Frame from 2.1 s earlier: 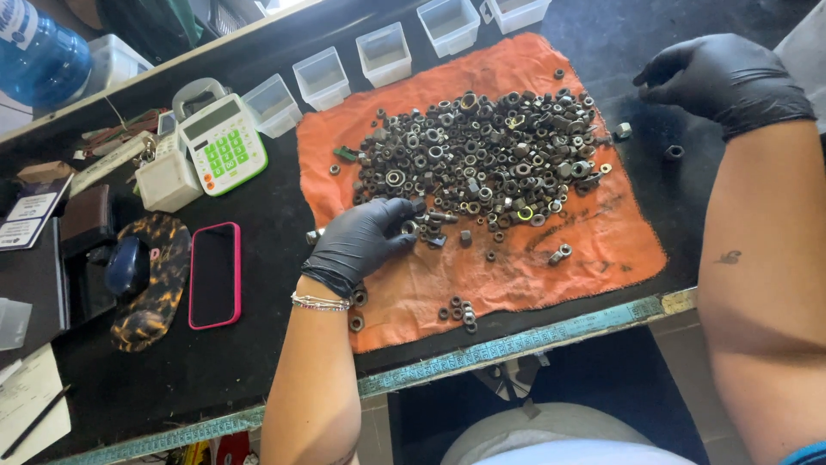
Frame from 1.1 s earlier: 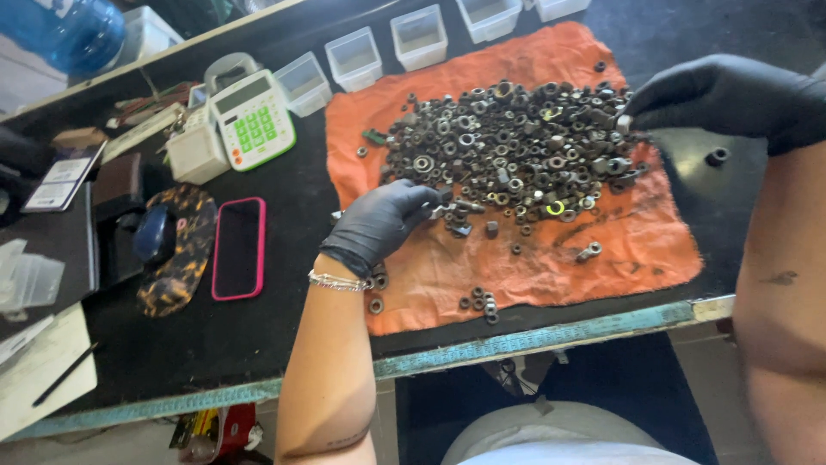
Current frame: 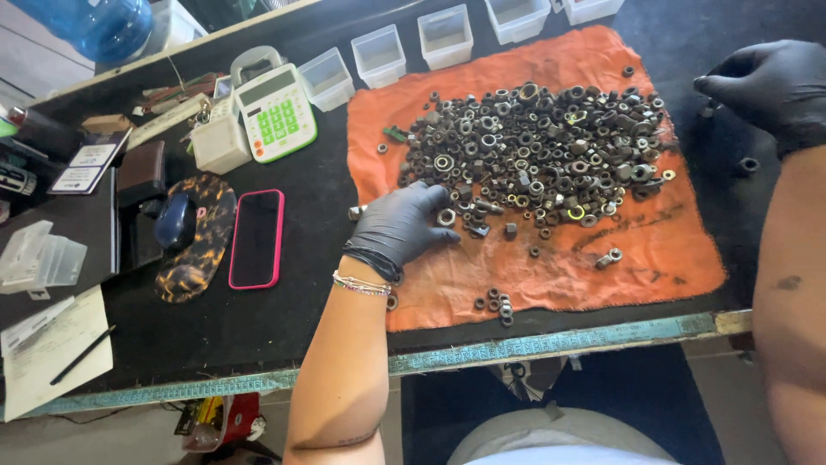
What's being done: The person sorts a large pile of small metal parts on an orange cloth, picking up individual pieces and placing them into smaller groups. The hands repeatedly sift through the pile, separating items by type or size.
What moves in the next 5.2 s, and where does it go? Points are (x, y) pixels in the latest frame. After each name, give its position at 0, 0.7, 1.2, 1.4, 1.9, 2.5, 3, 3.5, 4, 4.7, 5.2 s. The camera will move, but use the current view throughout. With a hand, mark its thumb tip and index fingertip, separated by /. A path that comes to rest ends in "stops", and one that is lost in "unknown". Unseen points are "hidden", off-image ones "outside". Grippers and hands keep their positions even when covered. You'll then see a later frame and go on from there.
small brassy nut: hidden hidden hidden hidden hidden hidden (469, 296) (471, 293) (420, 290) (478, 284) (522, 262)
left hand: (456, 239)/(440, 211) (443, 223)/(451, 213) (453, 231)/(465, 217) (451, 231)/(462, 215) (472, 194)/(463, 191) (517, 208)/(525, 204) (455, 300)/(473, 294) (456, 300)/(476, 291) (410, 301)/(426, 291) (466, 276)/(481, 285) (504, 262)/(508, 263)
right hand: (699, 78)/(713, 85) (652, 82)/(640, 71) (560, 154)/(567, 142) (544, 151)/(544, 138) (524, 158)/(533, 145) (527, 219)/(520, 218) (535, 196)/(524, 191) (536, 202)/(520, 197) (527, 199)/(515, 203) (534, 211)/(521, 205) (526, 258)/(523, 252)

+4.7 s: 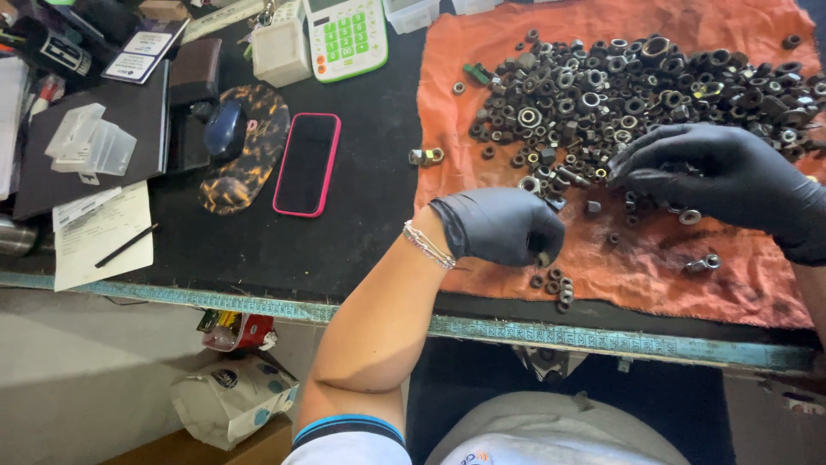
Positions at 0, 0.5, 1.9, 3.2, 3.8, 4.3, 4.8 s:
steel hex nut: (711, 261) (711, 261) (711, 258) (662, 233) stops
small brassy nut: (542, 258) (602, 244) hidden hidden hidden hidden hidden
left hand: (530, 246)/(545, 260) (580, 240)/(584, 242) (592, 235)/(593, 233) (559, 203)/(583, 207) (557, 202)/(582, 205) (564, 202)/(581, 205) (569, 203)/(579, 210)
right hand: (636, 190)/(619, 180) (608, 241)/(607, 233) (732, 275)/(713, 253) (668, 243)/(663, 238) (667, 246)/(658, 236) (671, 249)/(668, 239) (684, 248)/(684, 248)

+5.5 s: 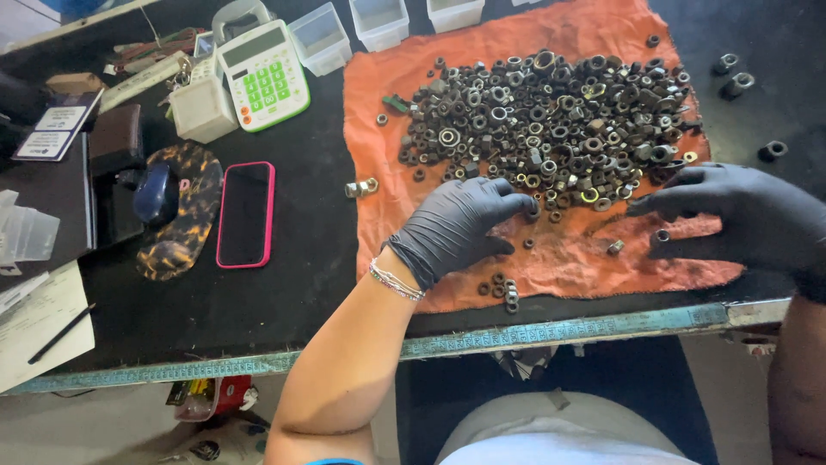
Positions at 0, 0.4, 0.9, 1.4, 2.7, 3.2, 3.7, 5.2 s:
steel hex nut: (661, 236) (661, 236) (661, 236) (646, 231) (693, 215) (670, 29) hidden (589, 16)
small silver hex nut: (616, 247) (670, 225) (681, 240) hidden hidden hidden hidden (573, 10)
left hand: (509, 251)/(529, 211) (500, 234)/(530, 212) (496, 232)/(531, 205) (500, 231)/(534, 206) (497, 228)/(529, 200) (500, 231)/(529, 213) (502, 230)/(532, 210) (485, 200)/(485, 177)
right hand: (664, 245)/(636, 211) (676, 239)/(668, 226) (695, 250)/(686, 232) (641, 257)/(644, 227) (698, 229)/(695, 216) (707, 17)/(691, 23) (578, 17)/(594, 6) (558, 184)/(536, 166)

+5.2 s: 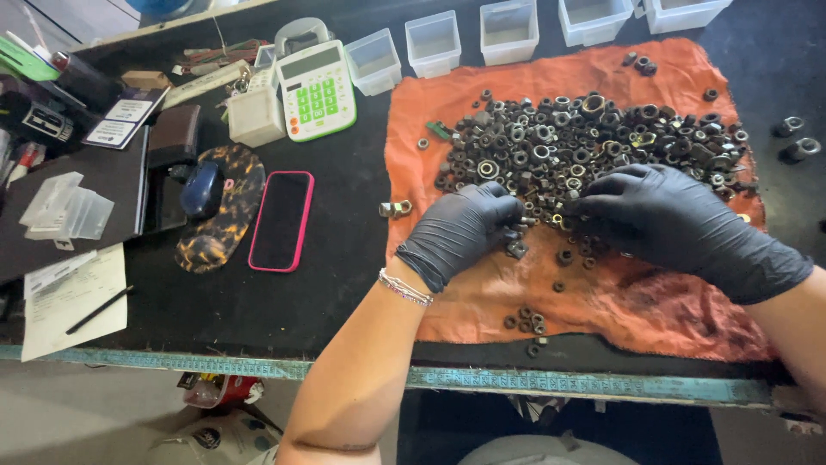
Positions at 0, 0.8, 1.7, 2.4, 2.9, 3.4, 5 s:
left hand: (516, 236)/(518, 214) (549, 218)/(544, 200) (522, 291)/(519, 290) (474, 321)/(504, 293) (482, 235)/(483, 212) (509, 250)/(514, 217) (426, 292)/(431, 268)
right hand: (593, 230)/(572, 209) (581, 238)/(572, 213) (582, 246)/(570, 224) (611, 243)/(591, 214) (573, 289)/(557, 281) (598, 223)/(590, 203) unknown

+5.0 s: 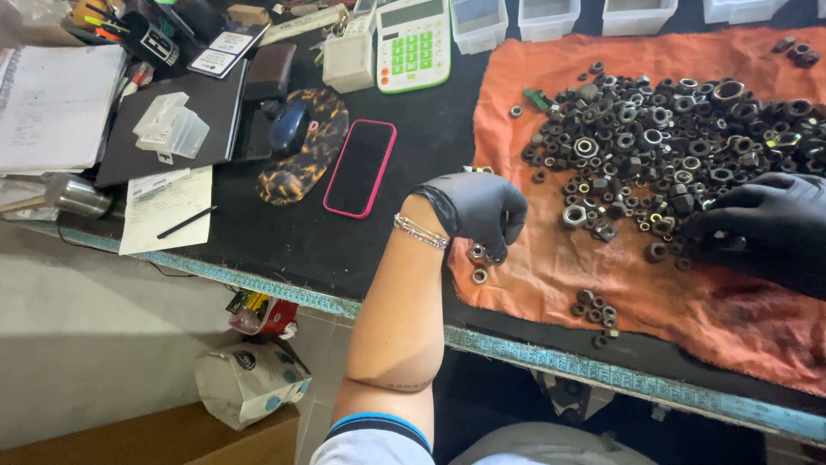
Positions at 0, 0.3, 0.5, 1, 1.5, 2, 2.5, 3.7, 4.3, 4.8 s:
left hand: (500, 263)/(509, 239) (489, 263)/(500, 240) (482, 257)/(484, 234) (477, 236)/(480, 220) (528, 190)/(545, 176) (575, 220)/(608, 213) (584, 300)/(649, 311) (600, 294)/(657, 296) (613, 207)/(622, 200) (635, 207)/(642, 197)

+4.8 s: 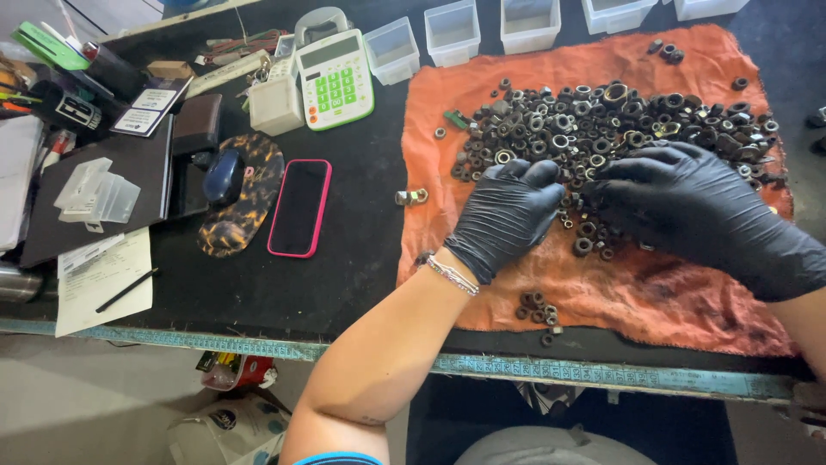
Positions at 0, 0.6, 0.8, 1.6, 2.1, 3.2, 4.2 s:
left hand: (555, 204)/(559, 194) (550, 195)/(560, 190) (552, 232)/(561, 234) (601, 221)/(609, 225) (587, 244)/(600, 227) (540, 215)/(557, 216) (530, 207)/(547, 203)
right hand: (611, 222)/(597, 194) (598, 225)/(591, 202) (605, 221)/(591, 203) (680, 240)/(658, 206) (594, 258)/(598, 243) (780, 70)/(789, 55) (800, 58)/(788, 54)

